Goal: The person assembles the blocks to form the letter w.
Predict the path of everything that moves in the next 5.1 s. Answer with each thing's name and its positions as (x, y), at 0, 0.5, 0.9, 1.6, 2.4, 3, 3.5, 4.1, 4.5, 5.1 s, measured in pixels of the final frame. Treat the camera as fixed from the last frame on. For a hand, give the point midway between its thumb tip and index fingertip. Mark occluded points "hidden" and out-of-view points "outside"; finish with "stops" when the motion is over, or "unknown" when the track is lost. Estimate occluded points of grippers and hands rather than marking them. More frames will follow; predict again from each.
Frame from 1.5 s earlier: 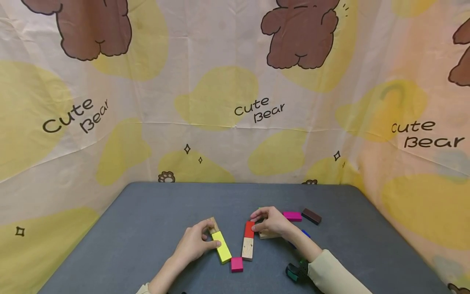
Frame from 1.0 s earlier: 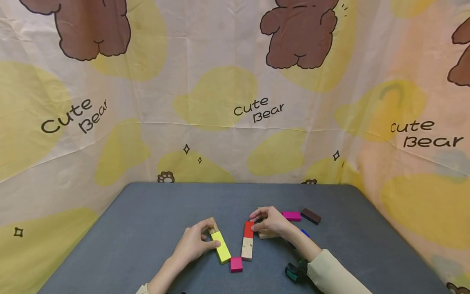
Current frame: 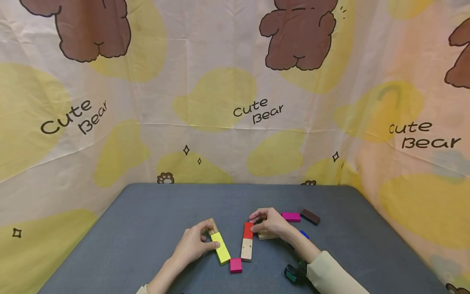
right hand: (247, 225) (249, 222) (260, 211) (265, 208) (263, 210) (261, 214) (260, 215) (257, 220) stops

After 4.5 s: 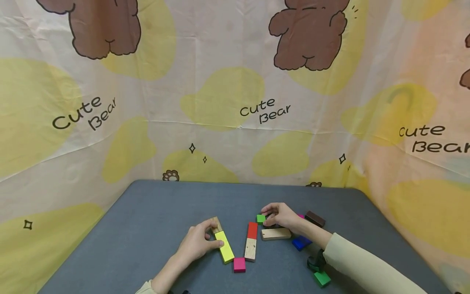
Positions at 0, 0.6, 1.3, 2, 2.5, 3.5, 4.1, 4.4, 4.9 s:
blue block: (302, 243) (302, 243) (302, 243) (302, 243) (302, 243) (299, 241) (291, 250) (288, 252) (276, 241)
right hand: (260, 219) (260, 219) (259, 219) (266, 215) (289, 227) (303, 241) (291, 246) (285, 251) (274, 241)

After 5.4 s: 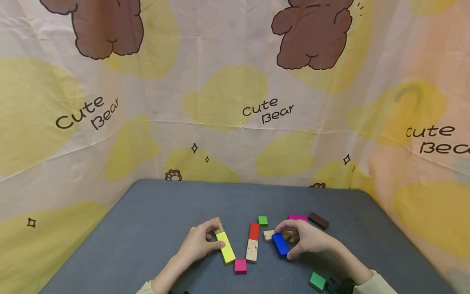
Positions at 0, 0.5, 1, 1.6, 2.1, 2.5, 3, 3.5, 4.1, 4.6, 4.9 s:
blue block: (281, 245) (282, 243) (281, 240) (278, 236) (278, 235) (277, 235) stops
long plain wooden block: (272, 235) (271, 237) (282, 237) (284, 253) stops
right hand: (278, 244) (279, 243) (279, 240) (276, 237) (277, 235) (276, 234) (274, 233) (274, 232) (275, 231) (288, 221) (295, 217)

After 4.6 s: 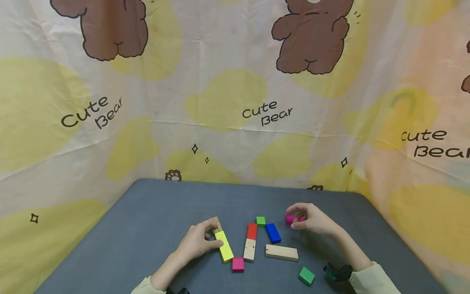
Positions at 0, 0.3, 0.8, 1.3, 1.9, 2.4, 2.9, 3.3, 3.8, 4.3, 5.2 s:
long magenta block: (295, 220) (295, 220) (293, 220) (293, 224) (294, 224) (294, 224) (294, 225) (294, 227) (292, 235) (291, 242) (283, 252)
right hand: (286, 220) (292, 217) (294, 218) (295, 220) (294, 224) (293, 225) (293, 225) (293, 225) (291, 235) (288, 242) (282, 252)

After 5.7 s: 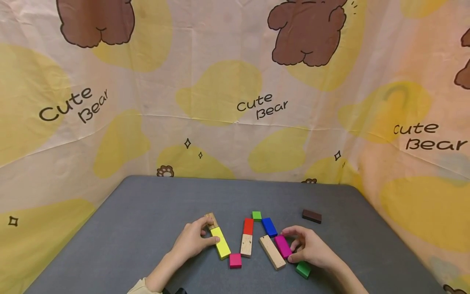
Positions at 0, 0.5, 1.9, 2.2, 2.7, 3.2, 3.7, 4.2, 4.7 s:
right hand: (281, 246) (279, 246) (277, 247) (279, 246) (298, 241) (308, 253) (305, 260) (304, 264) (304, 265)

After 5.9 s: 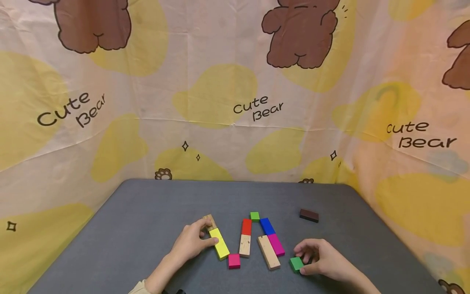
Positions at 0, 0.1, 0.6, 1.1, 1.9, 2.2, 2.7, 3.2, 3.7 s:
right hand: (294, 262) (293, 262) (291, 259) (290, 258) (289, 258) (289, 259) (289, 258) (283, 244) (269, 246)

